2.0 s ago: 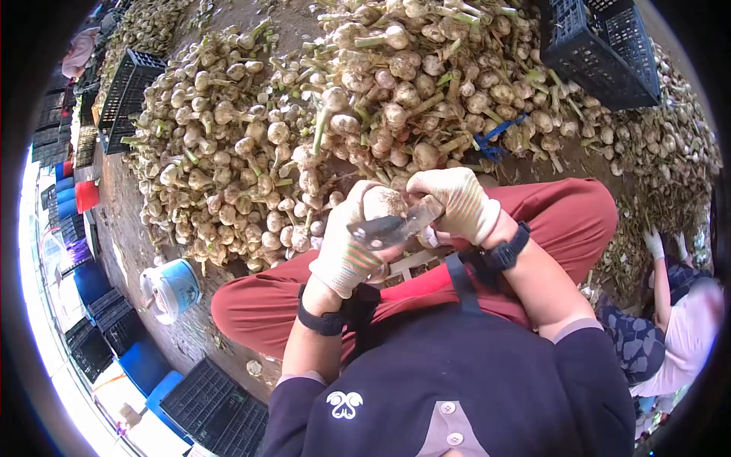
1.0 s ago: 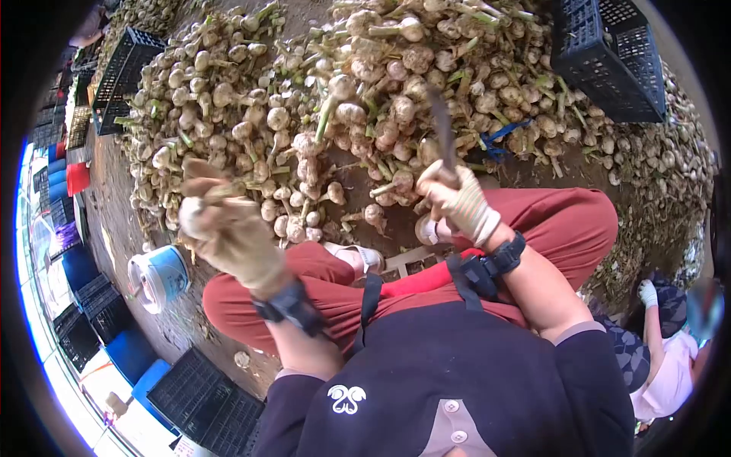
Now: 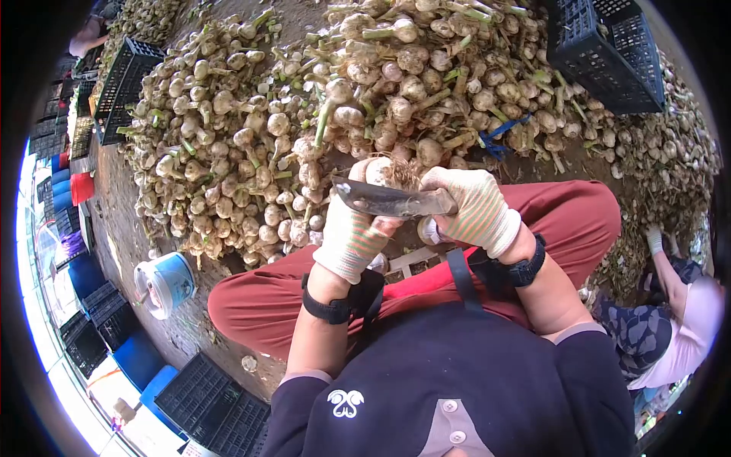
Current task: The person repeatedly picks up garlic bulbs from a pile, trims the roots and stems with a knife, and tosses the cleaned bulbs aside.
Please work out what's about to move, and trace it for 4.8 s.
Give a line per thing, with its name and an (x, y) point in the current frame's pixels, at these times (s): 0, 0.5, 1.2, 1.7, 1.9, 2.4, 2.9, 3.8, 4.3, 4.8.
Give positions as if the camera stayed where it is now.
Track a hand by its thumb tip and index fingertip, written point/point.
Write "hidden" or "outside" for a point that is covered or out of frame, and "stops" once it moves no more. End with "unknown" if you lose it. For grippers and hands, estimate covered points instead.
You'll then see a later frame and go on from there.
curved knife: (394, 201) (425, 225) (437, 146) (438, 120) (444, 118) (389, 203) (392, 224) (432, 138) (427, 142) (436, 124)
garlic bulb: (385, 176) (412, 213) (338, 205) hidden hidden hidden hidden hidden hidden hidden
garlic bulb: (373, 217) (373, 217) (373, 217) (373, 217) (377, 216) (378, 182) (387, 204) (343, 200) (209, 236) hidden
left hand: (412, 208)/(385, 171) (423, 246)/(421, 213) (309, 179)/(328, 177) (335, 185)/(330, 175) (381, 227)/(367, 213) (401, 223)/(390, 182) (409, 236)/(403, 207) (331, 203)/(339, 159) (214, 229)/(204, 205) (346, 208)/(328, 187)
right hand: (432, 210)/(428, 189) (428, 192)/(427, 183) (414, 193)/(412, 191) (418, 170)/(420, 173) (423, 169)/(425, 171) (431, 206)/(427, 190) (428, 216)/(423, 201) (416, 194)/(416, 195) (419, 191)/(420, 192) (415, 174)/(416, 177)

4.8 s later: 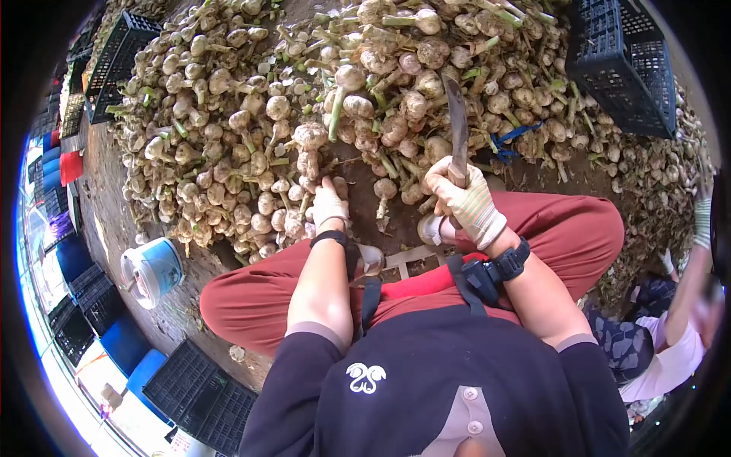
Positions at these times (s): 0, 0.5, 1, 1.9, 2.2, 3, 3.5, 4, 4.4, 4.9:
curved knife: (458, 129) (448, 137) (388, 233) (421, 216) (478, 127) (406, 197) (429, 154) (432, 131) (418, 132) (413, 182)
garlic bulb: (338, 186) (357, 175) (380, 200) (397, 236) (404, 218) (368, 210) (188, 212) hidden hidden hidden
large garlic bulb: (310, 135) (310, 135) (310, 135) (310, 135) (310, 135) (310, 135) (310, 135) (311, 135) (312, 137) (380, 151)
left hand: (345, 201)/(327, 177) (372, 177)/(360, 171) (409, 249)/(392, 200) (423, 276)/(409, 218) (417, 247)/(412, 199) (388, 200)/(383, 186) (192, 191)/(192, 178) (325, 172)/(296, 152) (328, 175)/(307, 156) (364, 216)/(353, 174)
right hand: (430, 180)/(431, 182) (438, 184)/(439, 186) (432, 230)/(427, 212) (452, 214)/(445, 199) (442, 212)/(432, 187) (433, 218)/(430, 195) (433, 200)/(430, 199) (425, 183)/(424, 182) (412, 182)/(412, 180) (440, 185)/(439, 181)

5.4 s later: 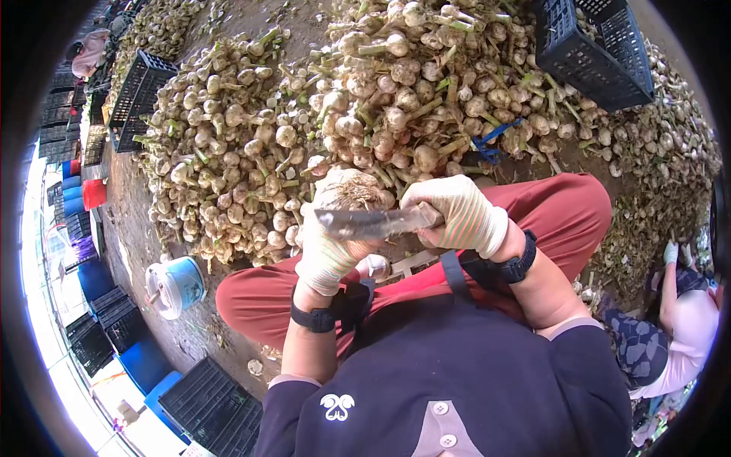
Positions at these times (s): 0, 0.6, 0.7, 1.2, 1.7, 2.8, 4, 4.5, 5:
curved knife: (377, 222) (396, 236) (400, 236) (416, 147) (423, 144) (411, 134) (399, 148) (377, 215) (368, 248)
large garlic bulb: (348, 197) (376, 218) (378, 219) (361, 201) (315, 194) hidden hidden hidden hidden
garlic bulb: hidden (338, 172) (338, 172) (338, 172) (338, 172) (338, 172) (328, 191) (338, 204) (360, 218)
left hand: (390, 238)/(367, 196) (400, 249)/(401, 223) (404, 252)/(402, 223) (357, 230)/(363, 180) (280, 214)/(309, 159) (264, 178)/(265, 177) (319, 218)/(320, 166) (344, 232)/(333, 187) (381, 249)/(354, 197)
right hand: (417, 225)/(411, 207) (412, 214)/(407, 201) (414, 213)/(406, 201) (424, 170)/(425, 171) (411, 190)/(412, 195) (399, 182)/(402, 186) (404, 191)/(403, 191) (405, 215)/(395, 197) (406, 218)/(395, 207)

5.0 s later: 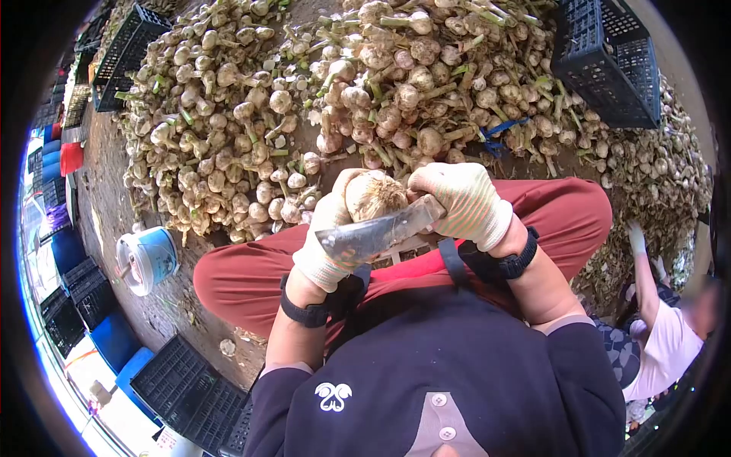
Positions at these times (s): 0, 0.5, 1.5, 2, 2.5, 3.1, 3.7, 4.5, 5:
curved knife: (380, 232) (390, 241) (441, 106) (418, 127) (386, 189) (391, 140) (379, 218) (406, 232) (433, 164)
garlic bulb: (375, 198) (376, 215) hidden hidden hidden hidden hidden hidden hidden
garlic bulb: (329, 142) (329, 142) (329, 142) (328, 136) (368, 179) (400, 177) (384, 183) (396, 216) (301, 174)
left hand: (399, 235)/(377, 173) (396, 254)/(394, 209) (240, 145)/(244, 141) (343, 163)/(340, 153) (377, 189)/(381, 178) (378, 190)/(365, 162) (408, 237)/(386, 179) (410, 257)/(415, 217) (311, 177)/(322, 179)
right hand: (424, 203)/(416, 189) (420, 209)/(416, 198) (422, 150)/(424, 152) (410, 153)/(410, 152) (418, 187)/(415, 171) (407, 195)/(406, 191) (425, 209)/(416, 189) (418, 208)/(414, 196) (424, 169)/(424, 164)

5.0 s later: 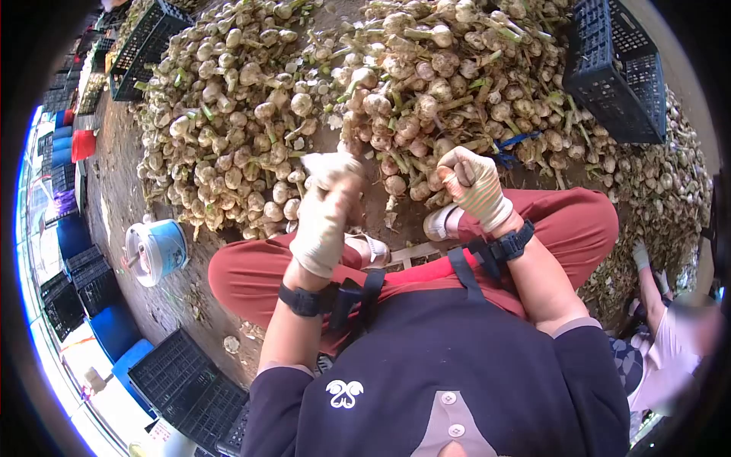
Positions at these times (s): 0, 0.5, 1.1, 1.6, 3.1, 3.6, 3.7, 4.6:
curved knife: (452, 171) (432, 98) (388, 104) (346, 213) (418, 135) (397, 128) (387, 133) (381, 128)
garlic bulb: hidden (299, 204) (275, 177) (314, 199) (299, 193) hidden hidden hidden
left hand: (340, 176)/(348, 179) (308, 208)/(304, 193) (282, 185)/(281, 170) (348, 242)/(320, 183) (283, 202)/(303, 155) (235, 172)/(244, 161) (325, 197)/(320, 183) (328, 219)/(326, 183)
right hand: (443, 175)/(444, 170) (391, 156)/(394, 159) (360, 166)/(362, 165) (378, 211)/(371, 195) (401, 193)/(403, 192) (382, 179)/(386, 182) (374, 185)/(379, 187) (368, 180)/(372, 180)

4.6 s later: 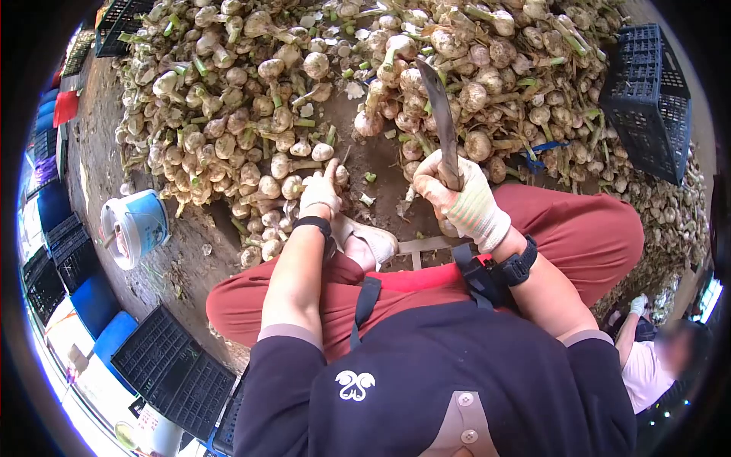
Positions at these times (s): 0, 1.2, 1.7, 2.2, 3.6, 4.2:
curved knife: (442, 120) (435, 120) (400, 245) (424, 276) (469, 215) (492, 161)
purplish garlic bulb: (338, 175) (190, 167) (393, 211) (449, 237) (444, 226) (324, 193)
left hand: (334, 202)/(336, 160) (202, 187)/(189, 151) (424, 269)/(388, 172) (481, 274)/(445, 199) (447, 184)/(457, 176) (345, 182)/(345, 167)
right hand: (417, 183)/(420, 183) (408, 182)/(409, 180) (447, 237)/(446, 220) (469, 255)/(471, 235) (470, 235)/(474, 204) (478, 181)/(476, 180)

